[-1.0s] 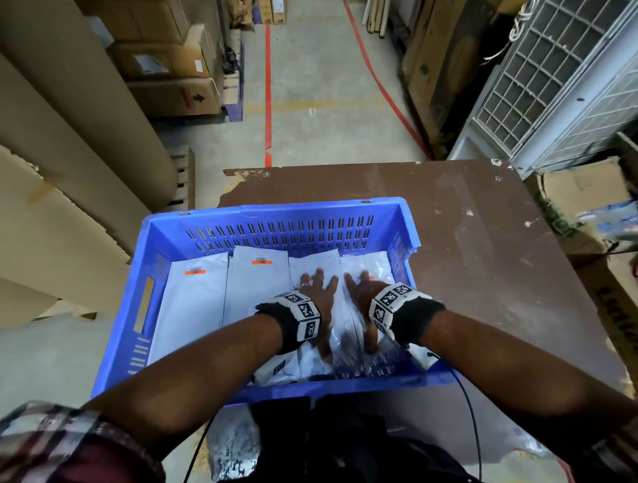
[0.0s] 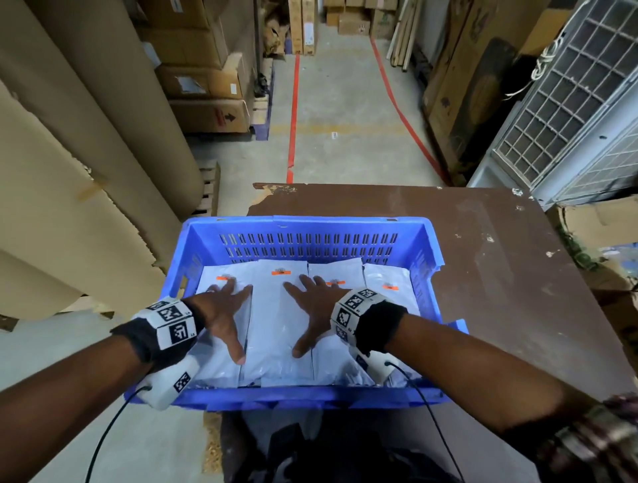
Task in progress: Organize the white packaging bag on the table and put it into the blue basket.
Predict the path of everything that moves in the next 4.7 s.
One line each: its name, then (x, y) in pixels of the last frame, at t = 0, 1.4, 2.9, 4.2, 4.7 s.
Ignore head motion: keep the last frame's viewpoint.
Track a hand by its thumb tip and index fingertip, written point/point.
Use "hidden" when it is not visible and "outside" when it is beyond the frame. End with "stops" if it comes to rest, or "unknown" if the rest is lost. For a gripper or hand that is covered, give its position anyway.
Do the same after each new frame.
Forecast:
left hand: (239, 363)/(251, 284) (299, 267)/(309, 261) (257, 281)/(268, 257) (294, 372)/(302, 293) (286, 375)/(304, 310)
right hand: (297, 351)/(287, 281) (322, 257)/(324, 253) (284, 291)/(278, 264) (350, 366)/(345, 295) (402, 365)/(393, 331)

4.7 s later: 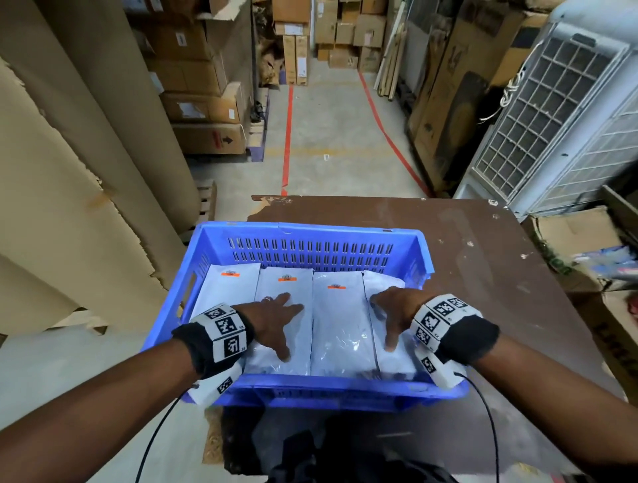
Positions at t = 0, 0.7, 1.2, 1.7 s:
blue plastic basket: (307, 311) (307, 311) (307, 311) (366, 292)
left hand: (286, 357)/(302, 301) (296, 403)/(300, 366) (310, 377)/(316, 365) (384, 347)/(380, 335)
right hand: (391, 345)/(383, 317) (354, 404)/(353, 363) (391, 383)/(388, 374) (449, 343)/(440, 338)

